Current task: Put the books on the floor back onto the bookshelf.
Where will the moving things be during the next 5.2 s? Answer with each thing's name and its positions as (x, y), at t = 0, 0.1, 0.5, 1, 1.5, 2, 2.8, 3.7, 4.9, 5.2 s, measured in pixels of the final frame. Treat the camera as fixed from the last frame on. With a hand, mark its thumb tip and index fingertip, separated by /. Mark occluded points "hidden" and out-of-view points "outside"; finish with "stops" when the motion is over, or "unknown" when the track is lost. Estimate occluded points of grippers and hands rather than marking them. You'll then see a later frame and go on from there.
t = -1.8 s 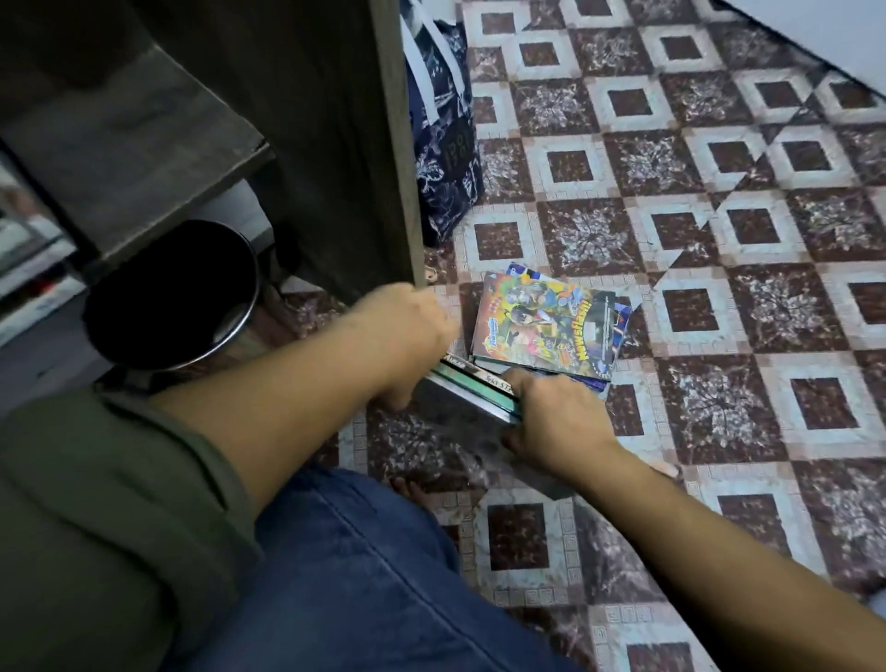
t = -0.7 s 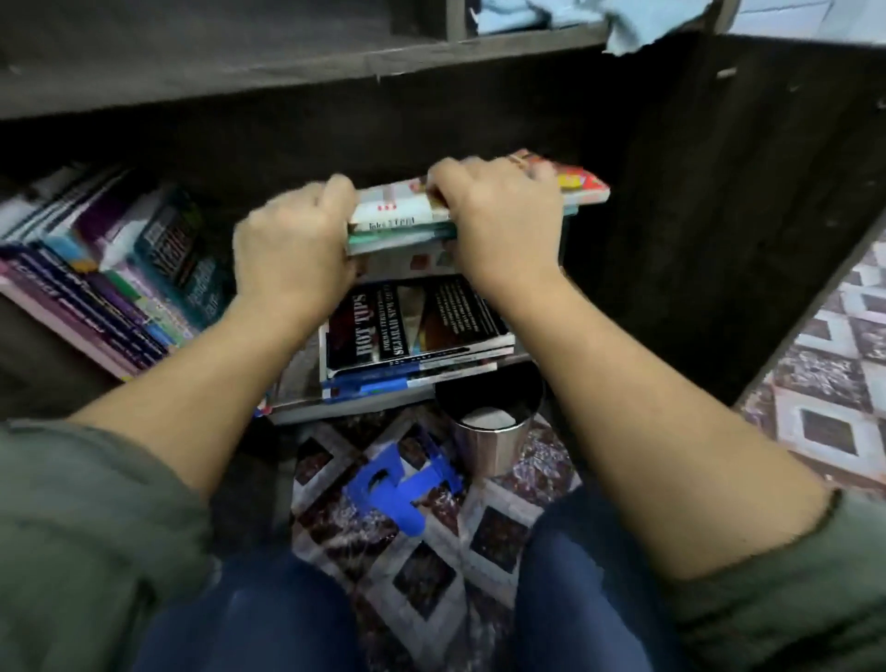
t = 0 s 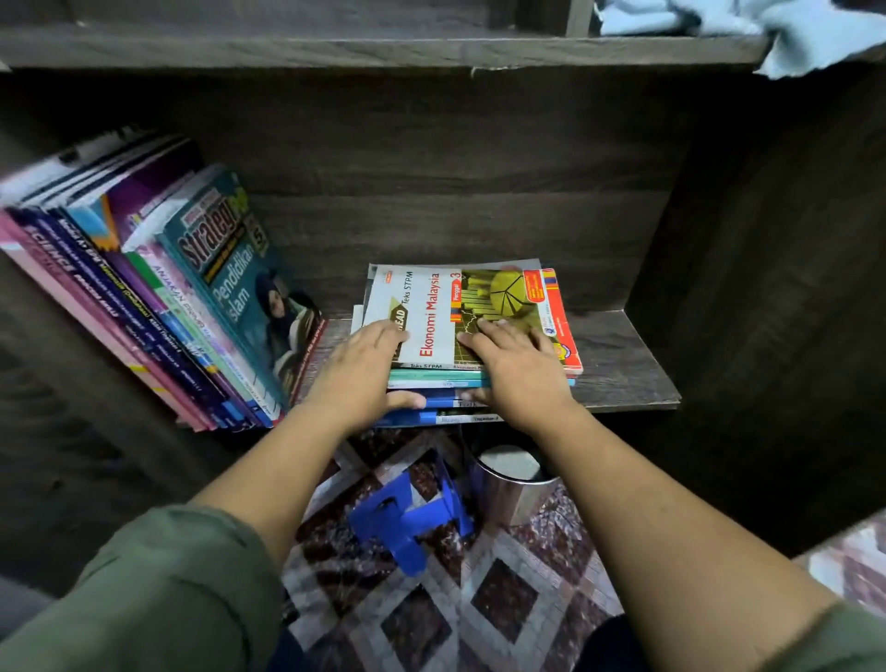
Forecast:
Ekonomi Malaysia book: (464, 313) (460, 317) (455, 317) (411, 307) (81, 210) (113, 295) (106, 334) stops
white Science Process Skills book: hidden hidden hidden hidden (449, 316) (449, 316) (449, 316) (453, 334) (253, 258) (262, 259)
green OMG book: (436, 377) (426, 383) (420, 387) stops
left hand: (427, 400)/(405, 326) (412, 398)/(395, 323) (237, 299)/(202, 255) (138, 251)/(77, 193) (136, 251)/(79, 189) (157, 252)/(123, 190) (218, 309)/(154, 229) (200, 319)/(149, 224) (193, 291)/(178, 215) (178, 276)/(147, 211)
right hand: (459, 392)/(460, 329) (444, 390)/(457, 329) (412, 382)/(424, 328) (424, 358)/(403, 314) (253, 232)/(248, 181) (252, 344)/(217, 276) (418, 386)/(420, 332) (423, 364)/(413, 349) (245, 340)/(247, 285) (239, 322)/(275, 267)

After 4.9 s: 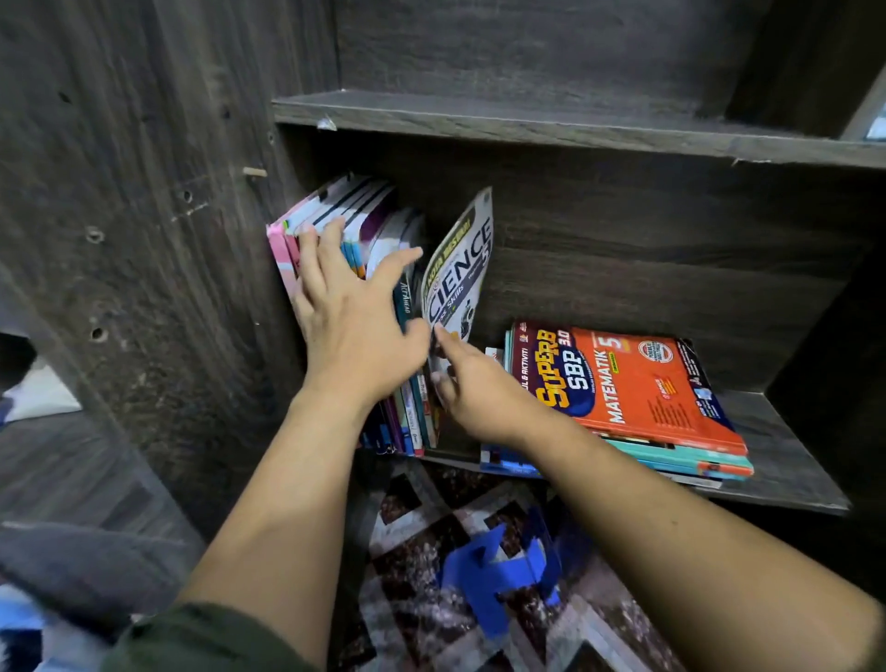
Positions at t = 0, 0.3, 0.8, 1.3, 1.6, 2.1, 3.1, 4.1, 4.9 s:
white Science Process Skills book: (457, 298) (468, 300) (454, 279) (429, 299) (434, 343) (444, 340) (444, 340) hidden hidden
orange Superb Matematik book: (623, 384) (623, 384) (623, 384) (623, 384) (623, 384) (623, 384) (634, 394) (437, 316) (431, 372)
left hand: (415, 323)/(416, 255) (402, 307)/(391, 248) (375, 289)/(379, 265) (374, 289)/(379, 266) (383, 303)/(387, 266) (397, 314)/(387, 267) (412, 317)/(391, 271) (365, 272)/(368, 240) (431, 332)/(408, 268)
right hand: (431, 371)/(433, 319) (431, 354)/(463, 307) (445, 315)/(449, 287) (430, 330)/(426, 314) (441, 382)/(434, 331) (541, 441)/(562, 378) (564, 424)/(539, 379) (411, 351)/(416, 298) (549, 467)/(541, 382)

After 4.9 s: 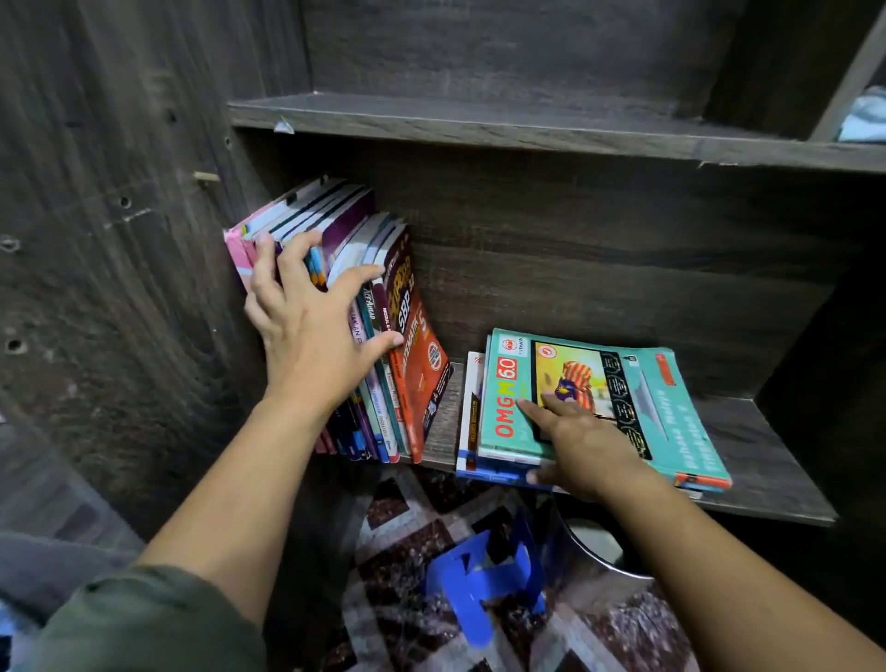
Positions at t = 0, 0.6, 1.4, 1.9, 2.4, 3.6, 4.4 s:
green OMG book: (595, 402) (592, 406) (380, 273) (411, 372) stops
blue PBD Plus Fizik book: (582, 411) (582, 411) (582, 411) (582, 411) (603, 398) (439, 367) (439, 367)
black Hot Tips book: hidden hidden (614, 483) (614, 483) (614, 483) (614, 483) (587, 406)
pair of blue Fokus books: (505, 468) (505, 468) (505, 468) (505, 468) (505, 468) (505, 468) (607, 476)
blue Fokus Kimia book: hidden hidden hidden hidden (471, 427) (471, 427) (478, 398)
left hand: (399, 338)/(374, 273) (361, 318)/(346, 255) (302, 290)/(317, 229) (389, 318)/(366, 258) (380, 310)/(361, 255) (381, 295)/(362, 270) (380, 298)/(362, 275)
right hand: (524, 475)/(518, 388) (532, 455)/(526, 401) (385, 306)/(394, 269) (515, 487)/(519, 414) (569, 385)/(550, 351) (527, 472)/(539, 399) (479, 465)/(449, 435)

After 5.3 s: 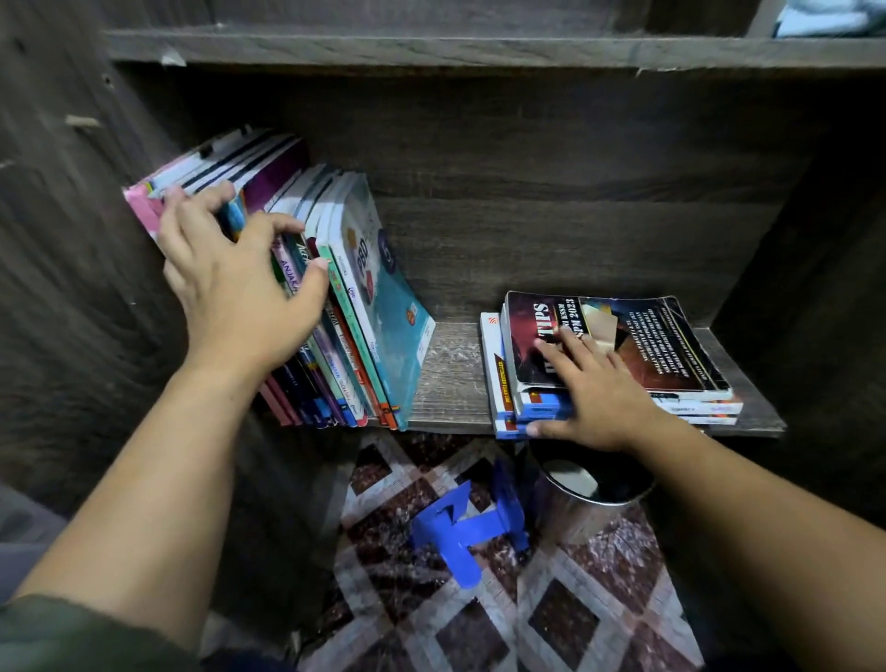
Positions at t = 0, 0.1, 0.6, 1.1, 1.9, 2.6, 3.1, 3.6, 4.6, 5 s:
black Hot Tips book: (612, 344) (615, 345) (612, 356) (383, 256) (389, 307) (375, 326) stops
pair of blue Fokus books: (658, 403) (662, 404) (612, 341) (612, 341) (612, 341) (610, 350) (496, 270) (387, 273) (397, 296) (405, 304)
blue Fokus Kimia book: (498, 381) (500, 381) (587, 364) stops
blue Fokus Biologi book: (515, 435) (516, 436) (644, 432) stops
left hand: (317, 260)/(294, 232) (317, 260)/(293, 230) (319, 261)/(296, 232) (279, 256)/(290, 229) (293, 266)/(292, 230) (298, 269)/(291, 231) (295, 268)/(293, 231) (289, 271)/(291, 227) (292, 246)/(259, 206) (366, 268)/(284, 214)
right hand: (524, 427)/(539, 338) (533, 426)/(547, 342) (548, 364)/(533, 345) (420, 242)/(420, 221) (393, 382)/(387, 315) (550, 394)/(536, 346) (505, 288)/(515, 235) (392, 275)/(406, 251) (400, 412)/(402, 332) (410, 313)/(409, 320)

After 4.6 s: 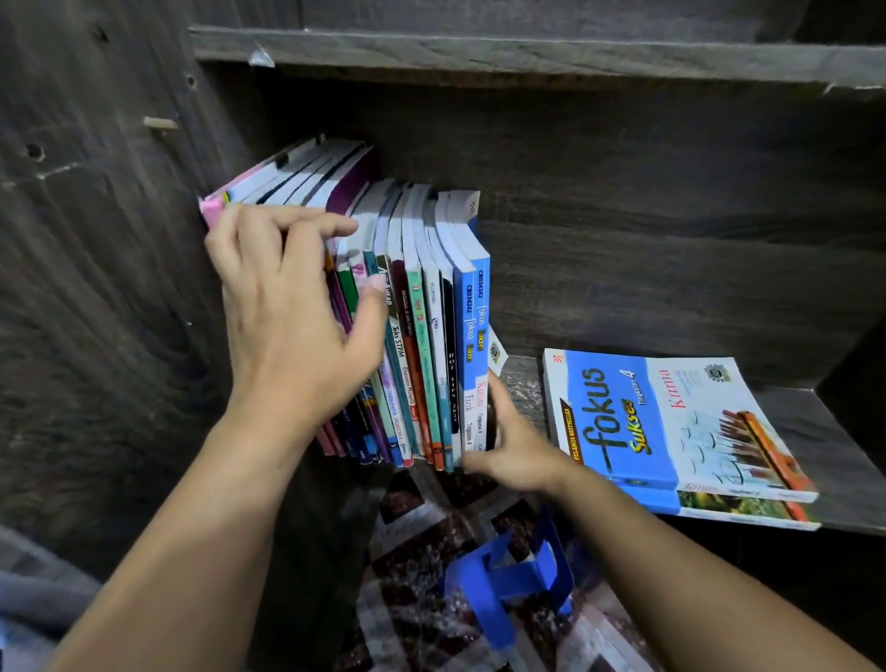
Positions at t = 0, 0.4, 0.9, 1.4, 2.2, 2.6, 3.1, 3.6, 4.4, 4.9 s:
pair of blue Fokus books: (472, 333) (473, 337) (476, 336) (461, 325) (455, 340) stops
blue Fokus Kimia book: (667, 423) (667, 423) (667, 423) (667, 423) (667, 423) (667, 423) (667, 423) (673, 428) (672, 432) (565, 291)
left hand: (367, 271)/(335, 223) (449, 303)/(360, 233) (455, 306)/(373, 251) (374, 280)/(273, 224) (439, 315)/(428, 236) (433, 317)/(429, 241) (409, 333)/(418, 250) (414, 324)/(405, 245) (413, 338)/(402, 248) (399, 336)/(400, 247)
right hand: (455, 457)/(464, 366) (474, 345)/(466, 349) (465, 416)/(464, 355) (404, 426)/(470, 333) (624, 543)/(615, 462) (621, 520)/(623, 433) (595, 492)/(604, 430) (575, 489)/(593, 423) (578, 475)/(584, 436) (608, 286)/(619, 266)

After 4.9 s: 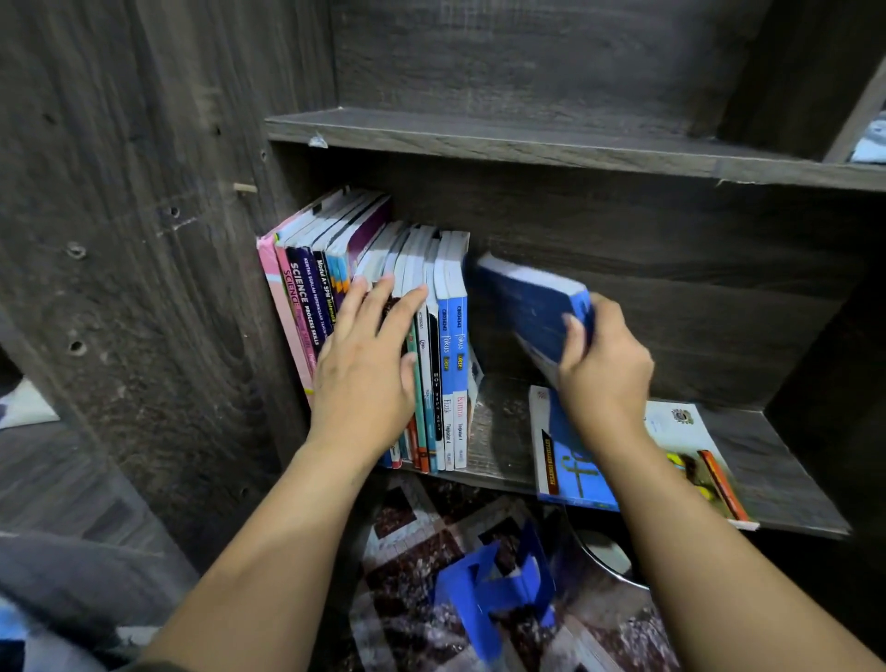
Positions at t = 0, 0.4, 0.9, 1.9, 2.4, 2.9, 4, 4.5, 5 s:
blue Fokus Kimia book: (540, 319) (482, 350) (482, 363) stops
blue Fokus Biologi book: (651, 457) (651, 457) (651, 457) (511, 340) (490, 358) (501, 358) stops
left hand: (409, 352)/(412, 282) (403, 359)/(411, 281) (428, 357)/(411, 287) (411, 355)/(410, 283) (412, 357)/(411, 284) (408, 363)/(410, 288) (435, 363)/(422, 290) (448, 349)/(433, 350) (390, 335)/(398, 270)
right hand: (573, 315)/(582, 300) (471, 325)/(469, 312) (531, 514)/(526, 443) (501, 333)/(511, 298) (484, 375)/(487, 320) (470, 362)/(469, 278) (501, 374)/(475, 287) (502, 367)/(475, 288) (455, 446)/(458, 333)

